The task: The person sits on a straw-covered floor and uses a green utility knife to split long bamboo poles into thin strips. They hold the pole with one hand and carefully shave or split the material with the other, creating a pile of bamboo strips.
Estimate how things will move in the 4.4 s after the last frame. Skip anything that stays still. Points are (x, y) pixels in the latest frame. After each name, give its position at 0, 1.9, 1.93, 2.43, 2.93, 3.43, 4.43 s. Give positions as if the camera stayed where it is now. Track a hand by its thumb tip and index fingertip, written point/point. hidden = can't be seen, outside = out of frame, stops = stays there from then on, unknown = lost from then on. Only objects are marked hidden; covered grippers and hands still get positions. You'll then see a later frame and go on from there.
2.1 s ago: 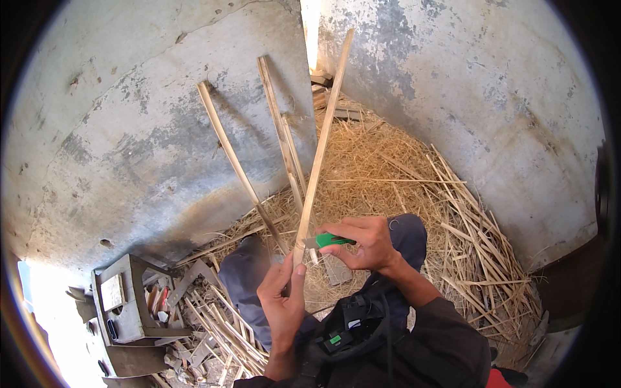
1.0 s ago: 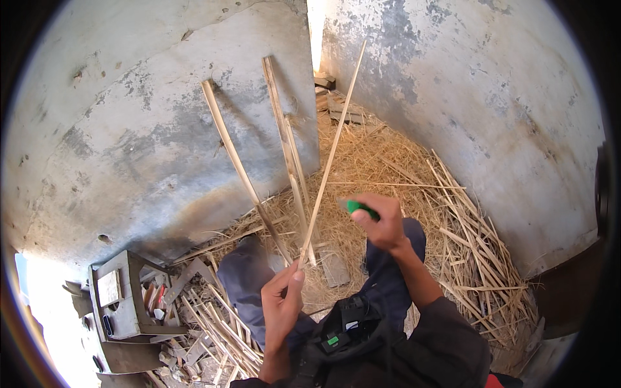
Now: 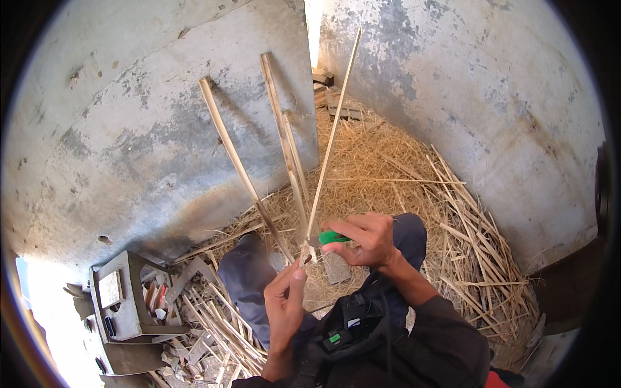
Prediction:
green utility knife: (330, 238) (376, 171) (376, 172) (389, 170) (342, 231) (334, 242) (338, 230)
long pale bamboo strip: (327, 160) (346, 179) (349, 180) (360, 173) (335, 153) (328, 145) (329, 152)
left hand: (300, 273)/(302, 258) (300, 274)/(319, 276) (301, 274)/(319, 276) (317, 265)/(323, 260) (304, 257)/(319, 256) (303, 255)/(316, 259) (304, 258)/(308, 265)
right hand: (322, 249)/(328, 226) (359, 174)/(349, 172) (358, 174)/(349, 171) (358, 174)/(352, 171) (333, 242)/(336, 220) (327, 253)/(327, 230) (330, 241)/(336, 218)

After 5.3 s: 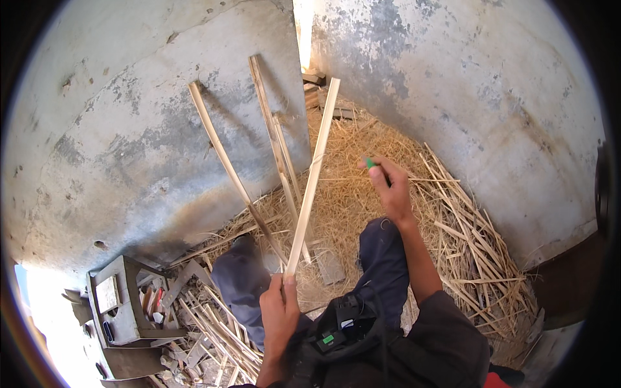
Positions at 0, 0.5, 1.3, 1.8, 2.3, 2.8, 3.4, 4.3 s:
green utility knife: (373, 167) (327, 241) (332, 237) (336, 229) (344, 202) (386, 125) (380, 192) (380, 199)
long pale bamboo strip: (312, 184) (324, 157) (330, 152) (330, 162) (322, 175) (339, 199) (310, 178) (299, 168)
left hand: (291, 279)/(290, 285) (297, 264)/(298, 269) (302, 267)/(305, 271) (302, 272)/(305, 281) (299, 277)/(303, 289) (306, 297)/(307, 303) (287, 272)/(290, 287) (276, 264)/(291, 288)
right hand: (367, 170)/(363, 167) (317, 253)/(325, 235) (323, 249)/(333, 228) (326, 241)/(336, 221) (333, 209)/(340, 196) (374, 121)/(375, 121) (369, 186)/(359, 184) (379, 208)/(373, 209)

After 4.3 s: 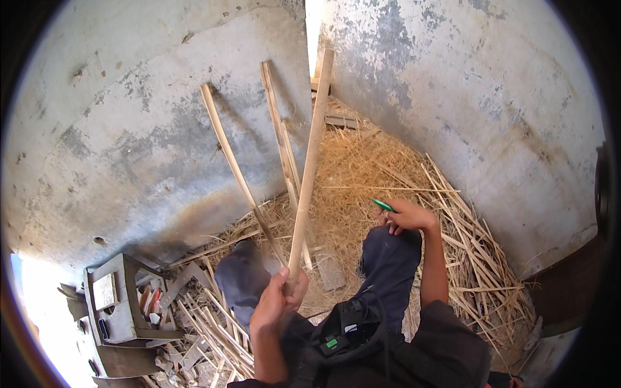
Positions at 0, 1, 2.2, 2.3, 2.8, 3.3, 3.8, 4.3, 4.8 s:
green utility knife: (384, 206) (336, 248) (361, 213) (380, 190) (401, 174) (339, 246) (339, 251) (375, 199) (339, 248)
long pale bamboo strip: (310, 172) (343, 151) (344, 184) (350, 198) (347, 210) (344, 177) (343, 179) (348, 197) (334, 175)
left hand: (284, 265)/(297, 289) (308, 267)/(315, 277) (311, 284)/(306, 286) (314, 290)/(308, 293) (313, 296)/(305, 296) (310, 276)/(306, 281) (313, 286)/(312, 291) (311, 296)/(308, 303) (306, 284)/(303, 288)
right hand: (383, 215)/(377, 215) (329, 258)/(328, 234) (352, 220)/(354, 199) (368, 195)/(371, 177) (401, 169)/(387, 171) (329, 255)/(336, 238) (333, 255)/(342, 239) (376, 202)/(368, 205) (330, 258)/(336, 241)

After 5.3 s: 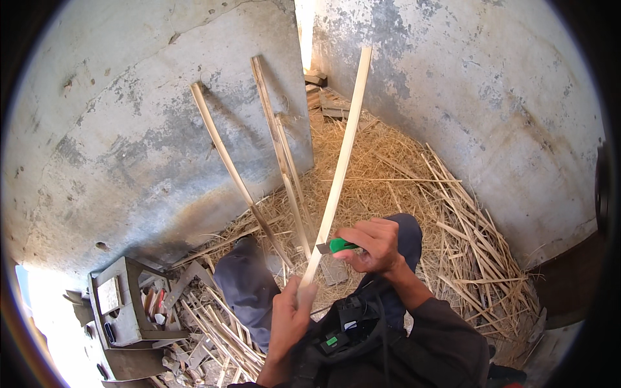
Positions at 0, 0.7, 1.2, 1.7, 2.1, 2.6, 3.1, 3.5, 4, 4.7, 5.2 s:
green utility knife: (340, 245) (339, 231) (362, 199) (356, 201) (349, 204) (335, 232) (339, 225) (330, 246) (335, 239) (368, 181) (368, 187)
long pale bamboo strip: (340, 175) (331, 183) (287, 181) (344, 179) (347, 170) (335, 164) (326, 165) (327, 157) (333, 162) (342, 194) (343, 193)
left hand: (312, 285)/(313, 286) (310, 293)/(310, 297) (284, 280)/(285, 280) (312, 282)/(313, 275) (298, 272)/(315, 265) (303, 267)/(302, 249) (305, 268)/(294, 245) (307, 261)/(296, 249) (308, 265)/(299, 256) (314, 288)/(305, 281) (321, 280)/(317, 272)
right hand: (330, 257)/(339, 235) (341, 227)/(346, 212) (348, 203)/(341, 185) (332, 212)/(322, 206) (344, 212)/(339, 202) (324, 243)/(327, 220) (329, 235)/(335, 219) (323, 258)/(326, 238) (325, 250)/(333, 230) (359, 181)/(363, 176) (355, 192)/(360, 181)

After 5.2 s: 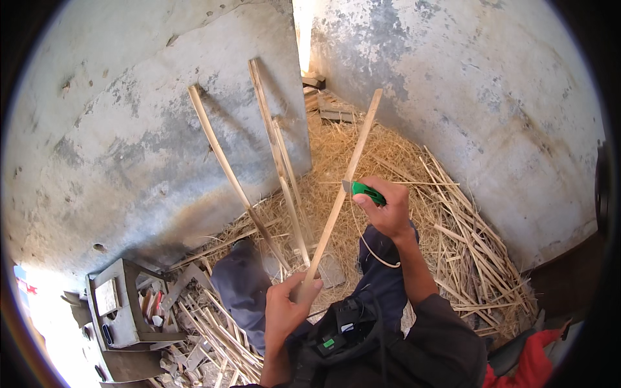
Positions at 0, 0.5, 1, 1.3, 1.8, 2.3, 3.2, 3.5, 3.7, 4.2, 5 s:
green utility knife: (365, 191) (387, 153) (410, 146) (361, 201) (321, 252) (322, 252) (326, 252) (345, 224) (346, 217) (378, 175) (360, 205)
long pale bamboo strip: (341, 197) (343, 207) (326, 210) (320, 186) (321, 175) (326, 175) (334, 173) (339, 185) (335, 190) (338, 210) (342, 190)
left hand: (318, 283)/(314, 275) (316, 289)/(313, 284) (298, 290)/(301, 290) (295, 273)/(302, 278) (293, 266)/(299, 280) (302, 272)/(305, 267) (303, 275)/(309, 279) (306, 282)/(311, 288) (303, 289)/(305, 293) (301, 301)/(301, 305) (296, 285)/(302, 302)
right hand: (352, 196)/(358, 185) (377, 152)/(379, 149) (404, 138)/(393, 145) (353, 201)/(350, 194) (310, 261)/(314, 245) (311, 261)/(316, 245) (319, 262)/(321, 238) (333, 231)/(339, 211) (340, 223)/(345, 206) (371, 172)/(376, 163) (332, 214)/(325, 209)

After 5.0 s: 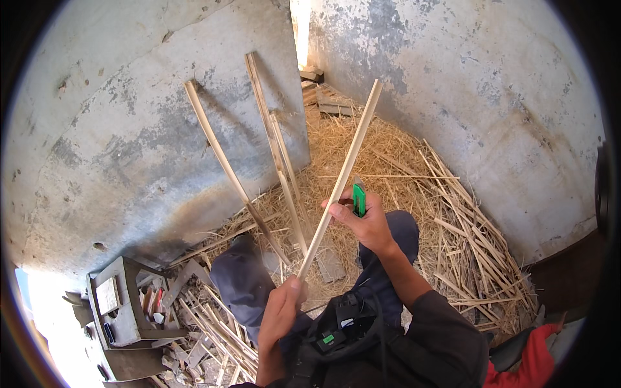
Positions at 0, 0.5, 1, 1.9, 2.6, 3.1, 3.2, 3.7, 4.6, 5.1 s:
green utility knife: (359, 199) (359, 204) (330, 233) (331, 232) (368, 189) (359, 201) (359, 200) (352, 219) (343, 224) (368, 189)
long pale bamboo strip: (341, 183) (340, 179) (324, 169) (323, 177) (315, 198) (339, 197) (339, 195) (330, 189) (327, 190) (329, 209)
left hand: (295, 280)/(301, 298) (306, 268)/(307, 262) (296, 257)/(297, 256) (297, 262)/(295, 260) (297, 281)/(299, 279) (307, 278)/(316, 277) (310, 277)/(316, 273) (314, 262)/(312, 246) (309, 266)/(302, 250) (311, 278)/(302, 265)
right hand: (331, 208)/(324, 203) (330, 213)/(323, 206) (322, 242)/(323, 223) (323, 242)/(330, 223) (359, 191)/(355, 183) (336, 216)/(328, 204) (336, 215)/(328, 203) (342, 228)/(334, 210) (332, 234)/(335, 211) (358, 190)/(363, 173)

